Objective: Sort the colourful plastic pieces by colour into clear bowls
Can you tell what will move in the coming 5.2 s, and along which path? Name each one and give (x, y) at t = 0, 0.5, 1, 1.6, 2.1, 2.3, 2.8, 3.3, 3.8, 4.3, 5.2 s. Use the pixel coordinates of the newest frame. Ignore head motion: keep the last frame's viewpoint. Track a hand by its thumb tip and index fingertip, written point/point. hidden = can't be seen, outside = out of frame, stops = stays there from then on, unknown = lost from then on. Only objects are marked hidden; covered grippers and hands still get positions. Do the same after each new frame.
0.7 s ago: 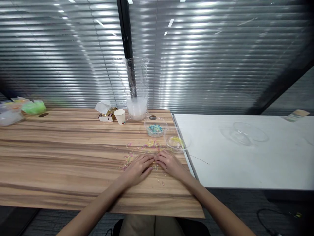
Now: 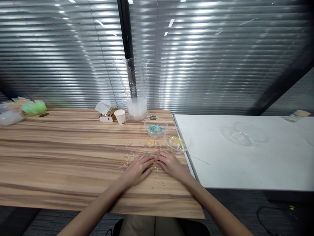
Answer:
left hand: (152, 168)/(158, 163) (152, 168)/(158, 162) (152, 168)/(158, 163) (152, 168)/(158, 162) (152, 168)/(154, 168) (152, 168)/(154, 169) stops

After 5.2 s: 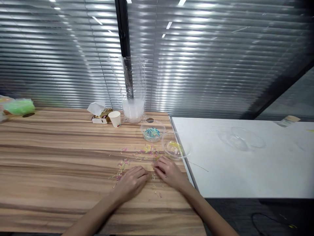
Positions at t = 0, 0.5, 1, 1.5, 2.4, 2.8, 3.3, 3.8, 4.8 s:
left hand: (147, 178)/(149, 180) (149, 180)/(154, 176) (152, 186)/(157, 171) (152, 186)/(157, 177) (151, 186)/(157, 178) (149, 185)/(156, 180) (149, 186)/(158, 185) (137, 173)/(145, 170) (132, 154)/(133, 159)

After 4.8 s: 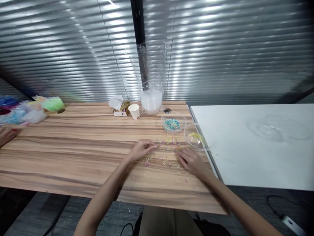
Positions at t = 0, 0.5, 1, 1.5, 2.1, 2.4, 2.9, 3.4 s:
left hand: (157, 145)/(157, 149) (145, 163)/(148, 160) (162, 171)/(166, 159) (181, 181)/(187, 168) (174, 179)/(178, 169) (170, 179)/(174, 169) (170, 178)/(174, 170) (161, 178)/(166, 167)
right hand: (180, 156)/(177, 157) (179, 157)/(176, 158) (184, 152)/(180, 153) (186, 158)/(181, 158) (178, 158)/(174, 158) (176, 157)/(174, 158) (178, 157)/(173, 160) (180, 158)/(174, 160)

